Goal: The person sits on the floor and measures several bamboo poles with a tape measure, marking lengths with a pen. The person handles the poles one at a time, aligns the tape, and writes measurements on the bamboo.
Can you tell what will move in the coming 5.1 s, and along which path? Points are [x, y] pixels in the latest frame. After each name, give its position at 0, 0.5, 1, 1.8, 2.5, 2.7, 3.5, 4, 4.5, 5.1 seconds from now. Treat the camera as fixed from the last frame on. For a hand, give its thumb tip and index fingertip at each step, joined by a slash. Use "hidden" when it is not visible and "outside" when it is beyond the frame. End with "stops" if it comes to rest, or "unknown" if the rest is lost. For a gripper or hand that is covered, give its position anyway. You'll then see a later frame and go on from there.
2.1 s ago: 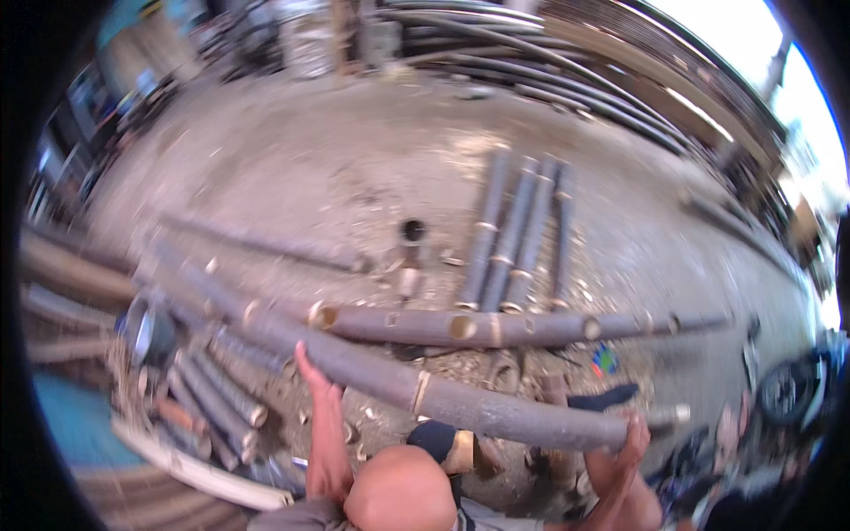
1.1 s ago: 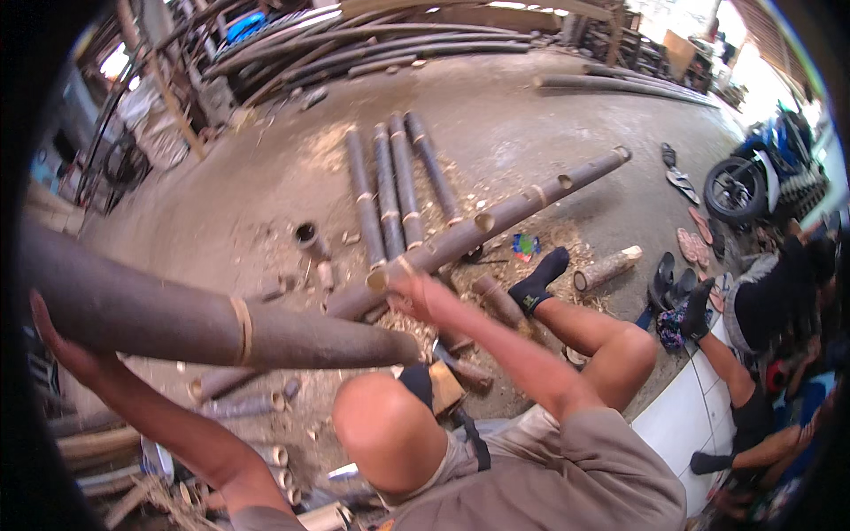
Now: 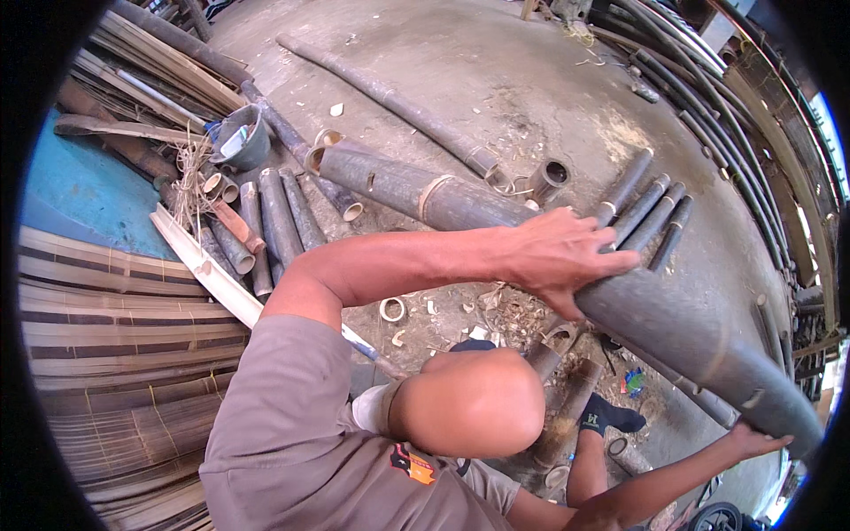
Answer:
long grey bamboo pole with slots: [637, 305] [517, 283] [504, 284] [530, 293] [521, 302] [499, 286] [518, 298] [516, 288] [510, 285] [509, 294]
short bamboo log with fibrous node: [568, 409] [568, 409] [568, 409] [563, 397] [543, 428] [544, 425] [534, 433] [526, 438] stops
left hand: [572, 310]/[629, 256] [442, 254]/[486, 228] [403, 221]/[435, 197] [509, 302]/[532, 270] [475, 285]/[510, 262] [442, 252]/[475, 231] [469, 273]/[507, 251] [468, 260]/[505, 243] [466, 268]/[501, 246] [477, 291]/[511, 266]
right hand: [792, 432]/[791, 406] [637, 377]/[620, 356] [570, 340]/[541, 334] [542, 401]/[572, 403] [519, 439]/[546, 437] [519, 435]/[546, 433] [545, 387]/[567, 397] [561, 359]/[593, 378] [556, 365]/[596, 378] [568, 387]/[600, 394]

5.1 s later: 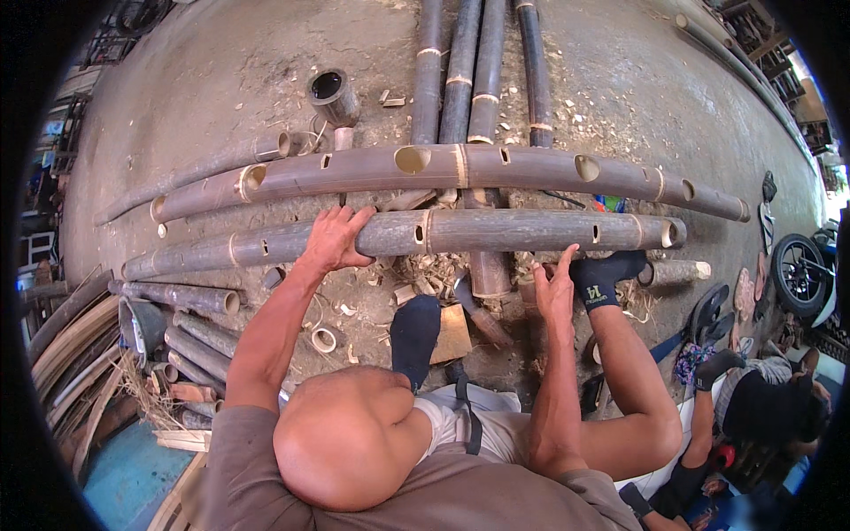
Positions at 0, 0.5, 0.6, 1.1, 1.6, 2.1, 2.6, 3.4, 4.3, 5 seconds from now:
dark machete: hidden hidden hidden hidden hidden [450, 363] [473, 353] [489, 336] hidden hidden
left hand: [366, 261]/[372, 210] [366, 258]/[370, 207] [362, 258]/[365, 207] [363, 253]/[366, 203] [367, 255]/[369, 202] [372, 255]/[371, 198] [369, 250]/[373, 195] [362, 253]/[367, 199] [387, 251]/[367, 204] [410, 285]/[377, 245]
right hand: [538, 265]/[580, 243] [534, 265]/[580, 244] [531, 265]/[575, 242] [545, 289]/[567, 271] [468, 351]/[488, 345] [452, 372]/[471, 364] [468, 370]/[483, 358] [510, 362]/[511, 359] [508, 337]/[517, 332] [502, 331]/[504, 322]

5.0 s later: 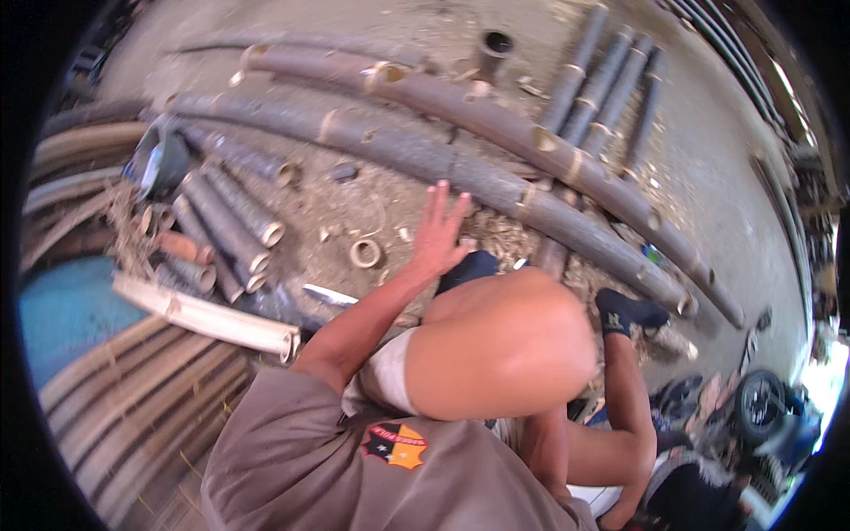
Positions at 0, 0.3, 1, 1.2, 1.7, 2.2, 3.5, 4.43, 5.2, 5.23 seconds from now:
long brown bamboo pole with round holes: [558, 153] [558, 153] [556, 157] [549, 152] [559, 159] [551, 155] [560, 165] [541, 156] [561, 168] [566, 169]
green and black tape measure: hidden hidden [603, 218] [596, 209] [596, 214] [582, 207] [607, 244] [594, 236] [525, 121] [525, 121]
left hand: [470, 241]/[464, 191] [477, 170]/[482, 120] [496, 154]/[525, 116] [490, 153]/[515, 115] [499, 157]/[522, 121] [492, 158]/[515, 121] [461, 145]/[489, 104] [480, 153]/[501, 112] [512, 110]/[513, 113] [511, 110]/[512, 113]
right hand: [530, 317]/[531, 311] [604, 255]/[610, 252] [595, 213]/[609, 227] [591, 207]/[606, 217] [594, 209]/[604, 203] [584, 218]/[596, 219] [628, 247]/[607, 226] [600, 229]/[593, 213] [516, 124]/[536, 104] [515, 124]/[535, 105]

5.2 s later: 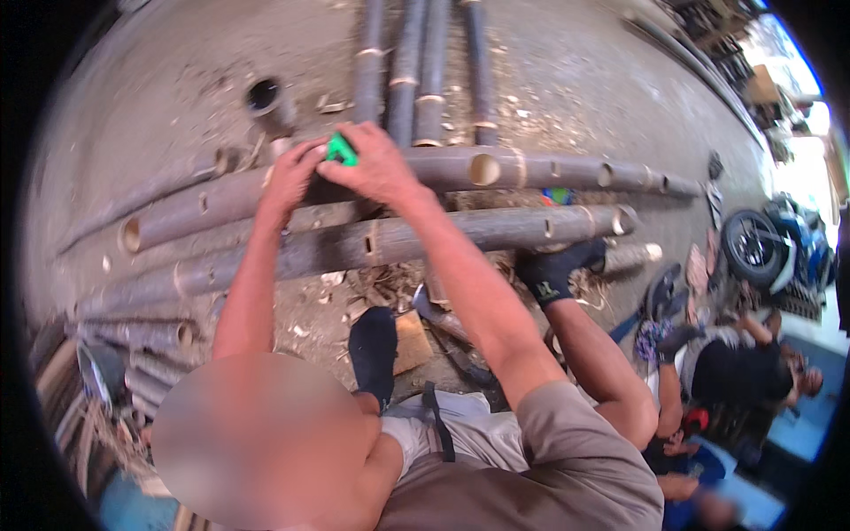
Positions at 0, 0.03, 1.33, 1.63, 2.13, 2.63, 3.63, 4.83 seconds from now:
long brown bamboo pole with round holes: [412, 170] [418, 168] [382, 168] stops
green and black tape measure: [340, 151] [341, 151] [456, 156] [464, 162] [469, 170] [464, 175] [463, 186] [524, 180]
left hand: [324, 147]/[330, 145] [323, 148]/[330, 145] [149, 196]/[156, 204] [147, 205]/[151, 208] [144, 217]/[147, 218] stops
right hand: [325, 170]/[340, 127] [324, 171]/[340, 129] [450, 169]/[442, 142] [458, 174]/[443, 146] [467, 181]/[455, 151] [466, 184]/[459, 150] [466, 190]/[460, 157] [530, 190]/[522, 154]

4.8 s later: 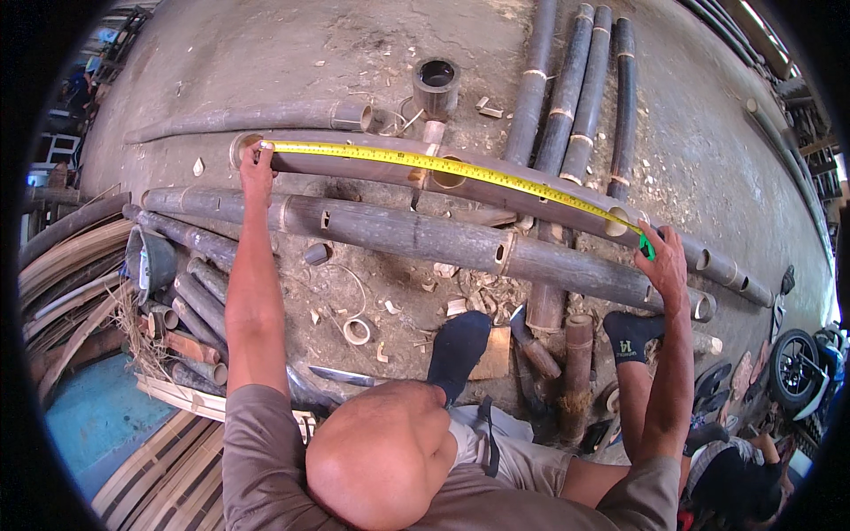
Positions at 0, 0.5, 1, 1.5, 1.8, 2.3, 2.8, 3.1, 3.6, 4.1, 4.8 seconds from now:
green and black tape measure: [645, 246] [647, 245] [656, 239] [643, 232] [632, 226] [625, 225] [625, 227] [627, 228] [626, 229] [647, 236] [622, 276]
left hand: [269, 142]/[264, 141] [266, 145]/[262, 143] [255, 144]/[252, 143] [257, 142]/[248, 141] [254, 140]/[238, 138] [260, 140]/[236, 139] [258, 142]/[240, 142] [257, 144]/[239, 143] [256, 142]/[240, 143] [267, 148]/[250, 144] [287, 144]/[262, 139]
right hand: [640, 255]/[643, 220] [643, 253]/[642, 223] [629, 231]/[650, 234] [622, 225]/[649, 235] [620, 221]/[646, 227] [619, 222]/[644, 225] [621, 223]/[644, 233] [621, 225]/[643, 237] [621, 225]/[642, 240] [628, 226]/[650, 240] [613, 278]/[616, 261]

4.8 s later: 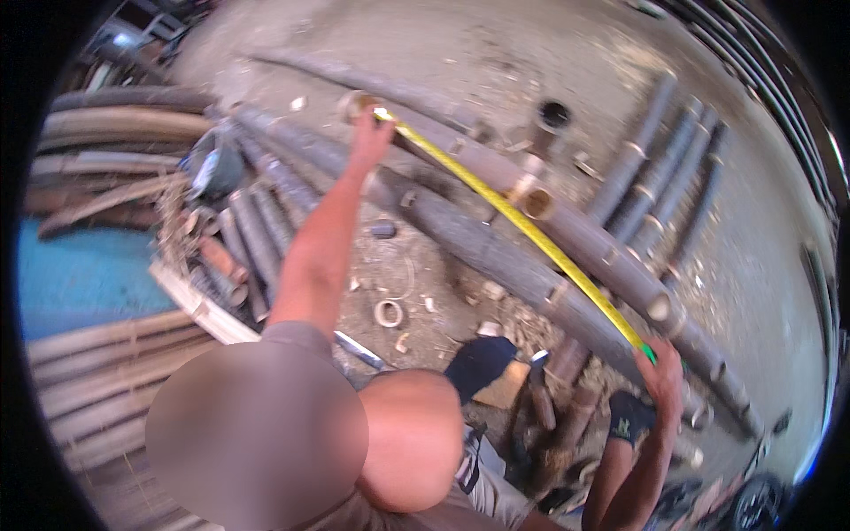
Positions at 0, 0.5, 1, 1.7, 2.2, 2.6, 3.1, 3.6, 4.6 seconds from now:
long grey bamboo pole with slots: [491, 252] [491, 252] [491, 252] [491, 252] [491, 252] [491, 252] [491, 252] [516, 271] [522, 270]
long brown bamboo pole with round holes: [591, 243] [590, 245] [581, 241] [601, 252] stops
green and black tape measure: [647, 353] [608, 335] [561, 321] [476, 327] [512, 349] [516, 343] [498, 297] [498, 294] [507, 297]
left hand: [394, 122]/[372, 107] [370, 111]/[361, 103] [358, 115]/[352, 107] [382, 113]/[391, 108] [508, 376]/[540, 330] [512, 362]/[542, 331] [500, 315]/[535, 289] [504, 315]/[538, 289] [512, 317]/[545, 290]
right hand: [637, 354]/[644, 340] [602, 336]/[610, 321] [568, 328]/[572, 312] [475, 310]/[471, 309] [535, 333]/[527, 332] [609, 368]/[600, 370] [667, 385]/[660, 387] [691, 402]/[695, 401] [696, 405]/[696, 408]

